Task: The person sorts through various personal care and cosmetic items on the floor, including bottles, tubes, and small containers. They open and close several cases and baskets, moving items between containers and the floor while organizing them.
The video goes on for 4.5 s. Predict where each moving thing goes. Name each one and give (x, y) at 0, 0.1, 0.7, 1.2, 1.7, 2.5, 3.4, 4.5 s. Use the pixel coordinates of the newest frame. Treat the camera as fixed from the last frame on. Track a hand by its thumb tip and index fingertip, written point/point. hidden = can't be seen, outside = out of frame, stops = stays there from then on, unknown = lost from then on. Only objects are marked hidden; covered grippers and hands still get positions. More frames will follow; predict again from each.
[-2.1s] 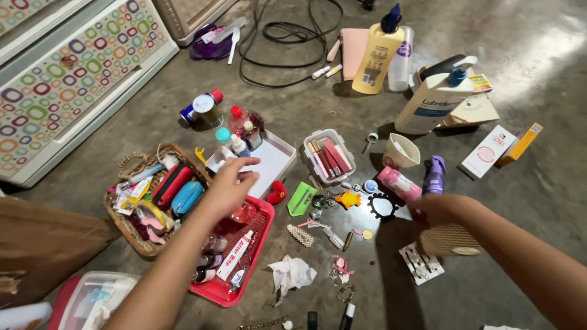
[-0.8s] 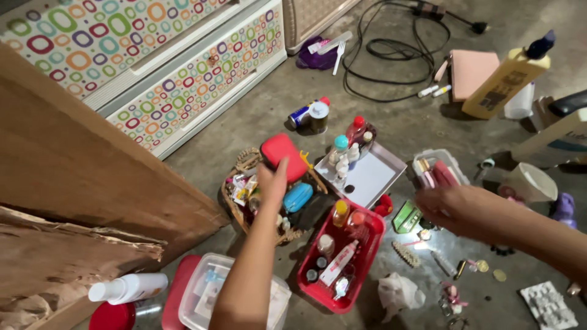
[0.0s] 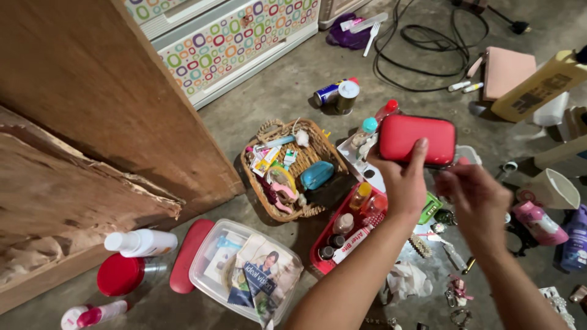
red zippered hard case: (417, 140) (426, 141) (433, 177) (436, 181) (433, 193) (430, 183) (401, 168) (422, 197)
left hand: (419, 139)/(381, 140) (430, 143)/(388, 138) (446, 167)/(408, 149) (449, 175)/(436, 157) (452, 212)/(433, 161) (457, 200)/(412, 151) (413, 142)/(388, 138) (448, 230)/(417, 166)
right hand: (449, 177)/(449, 175) (473, 172)/(472, 170) (466, 190)/(466, 186) (457, 190)/(463, 184) (462, 202)/(470, 198) (469, 187)/(481, 184) (437, 199)/(442, 195) (457, 193)/(464, 191)

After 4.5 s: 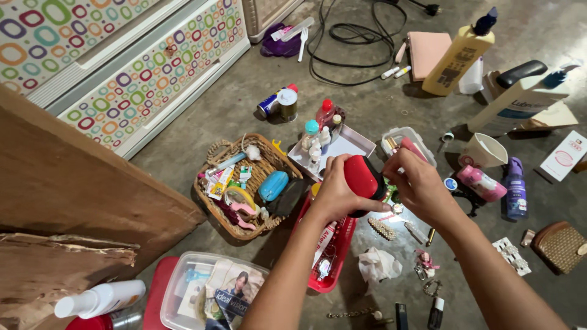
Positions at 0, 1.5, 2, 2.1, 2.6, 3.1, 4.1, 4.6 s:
red zippered hard case: (364, 183) (368, 170) (365, 170) (364, 170) (362, 168) (379, 169) (368, 195) (371, 198)
pair of small batteries: hidden (365, 163) (373, 164) (373, 165) (385, 156) (394, 165) (367, 165) (371, 180)
left hand: (386, 210)/(351, 156) (376, 212)/(343, 129) (382, 210)/(338, 133) (383, 209)/(337, 134) (386, 202)/(340, 132) (369, 199)/(348, 149) (350, 200)/(354, 167) (359, 198)/(355, 170)
right hand: (387, 174)/(392, 171) (391, 167)/(398, 147) (374, 171)/(386, 160) (373, 174)/(387, 162) (390, 169)/(400, 162) (394, 171)/(402, 162) (378, 170)/(380, 163) (374, 186)/(385, 176)

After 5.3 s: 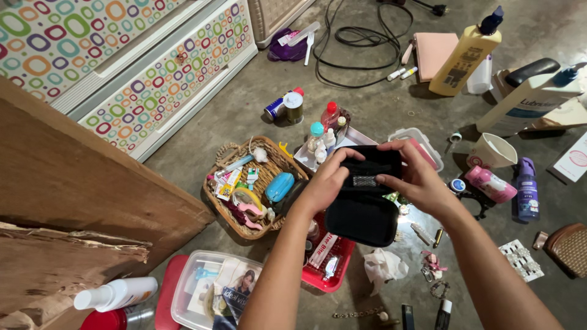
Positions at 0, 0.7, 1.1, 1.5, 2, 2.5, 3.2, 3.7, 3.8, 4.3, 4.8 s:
red zippered hard case: (365, 194) (389, 165) (358, 164) (382, 205) (378, 201) (341, 180) (343, 161) (379, 157) (369, 162) (348, 160) (363, 155)
small blue zippered case: (280, 187) (280, 187) (280, 187) (280, 187) (280, 187) (280, 187) (280, 187) (280, 187) (280, 187) (274, 186) (291, 156)
pair of small batteries: (365, 182) (378, 153) hidden hidden hidden hidden hidden hidden hidden hidden hidden
left hand: (347, 170)/(359, 157) (345, 167)/(349, 147) (346, 160)/(345, 148) (380, 214)/(344, 163) (377, 178)/(384, 173) (314, 161)/(328, 160) (325, 149)/(336, 144) (242, 172)/(240, 165) (248, 184)/(243, 174) (284, 190)/(262, 174) (296, 145)/(277, 153)
right hand: (382, 179)/(380, 150) (406, 158)/(419, 124) (403, 155)/(388, 161) (397, 172)/(376, 172) (399, 167)/(408, 170) (374, 186)/(379, 186) (362, 167)/(369, 142) (382, 163)/(389, 141) (373, 164)/(380, 147) (358, 151)/(364, 137) (313, 160)/(314, 154)

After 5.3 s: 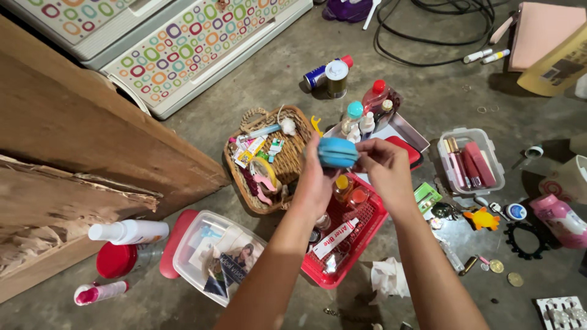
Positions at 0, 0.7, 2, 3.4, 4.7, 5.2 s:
small blue zippered case: (338, 153) (352, 171) (355, 165) (350, 164) (323, 182) (299, 167)
left hand: (312, 132)/(331, 138) (354, 162)/(354, 149) (322, 141)/(329, 135) (352, 157)/(356, 149) (325, 166)/(326, 162) (277, 161)/(300, 156)
right hand: (359, 153)/(353, 149) (376, 155)/(369, 152) (378, 165)/(368, 134) (360, 178)/(365, 168) (358, 182)/(360, 179) (311, 204)/(315, 198)

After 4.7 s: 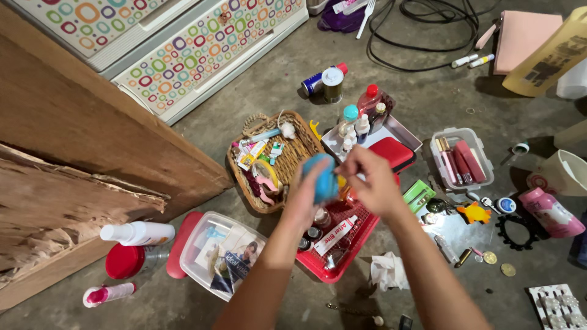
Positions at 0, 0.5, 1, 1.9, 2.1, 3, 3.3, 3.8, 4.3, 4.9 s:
small blue zippered case: (320, 178) (297, 166) (362, 156) (302, 132) (301, 135) (309, 136) stops
dark camouflage wallet: hidden hidden hidden (304, 171) (304, 171) (310, 166) (310, 166) (275, 140) (366, 176) (439, 191)
roll of tape: (264, 174) (264, 174) (264, 174) (281, 155) (283, 137) stops
crumpled white tissue: (388, 271) (388, 271) (388, 271) (388, 271) (388, 271) (388, 271) (388, 271) (385, 257) (427, 168) (466, 212)
left hand: (321, 162)/(321, 159) (276, 161)/(298, 156) (321, 146)/(334, 145) (270, 143)/(273, 134) (269, 127)/(266, 118) (315, 189)/(309, 155) (333, 179)/(326, 152) (272, 123)/(269, 125) (388, 146)/(383, 153) (455, 203)/(458, 196)
right hand: (352, 176)/(354, 172) (308, 197)/(312, 190) (351, 156)/(364, 125) (287, 153)/(287, 132) (297, 144)/(298, 125) (331, 144)/(320, 135) (341, 148)/(329, 140) (384, 260)/(379, 236) (425, 193)/(429, 167) (499, 207)/(472, 201)

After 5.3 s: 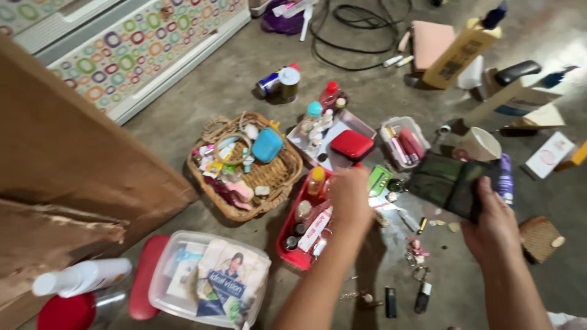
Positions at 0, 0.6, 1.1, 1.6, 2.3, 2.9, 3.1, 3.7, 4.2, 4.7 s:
red zippered hard case: (351, 145) (351, 145) (351, 145) (351, 145) (349, 144) (277, 115) (265, 163) (272, 154) stops
small blue zippered case: (267, 145) (267, 145) (262, 141) (264, 161) (270, 161) (255, 166) (249, 169) (253, 177) (254, 172) (253, 194)
dark camouflage wallet: (451, 184) (409, 183) (308, 139) (268, 137) (277, 141) stops
crumpled white tissue: (429, 210) (423, 228) hidden hidden hidden hidden hidden hidden hidden hidden
left hand: (366, 184)/(368, 182) (384, 144)/(388, 141) (273, 149)/(252, 121) (271, 171)/(254, 142) (274, 178)/(258, 143) (266, 179)/(248, 150) (260, 184)/(241, 152) (259, 198)/(237, 169) (250, 203)/(244, 192) (234, 209)/(236, 188)
right hand: (485, 180)/(472, 176) (451, 168)/(430, 171) (328, 133)/(331, 125) (293, 146)/(289, 127) (353, 146)/(368, 154) (287, 126)/(302, 100) (266, 160)/(271, 138) (264, 188)/(247, 162) (263, 186)/(248, 162) (262, 209)/(248, 182)

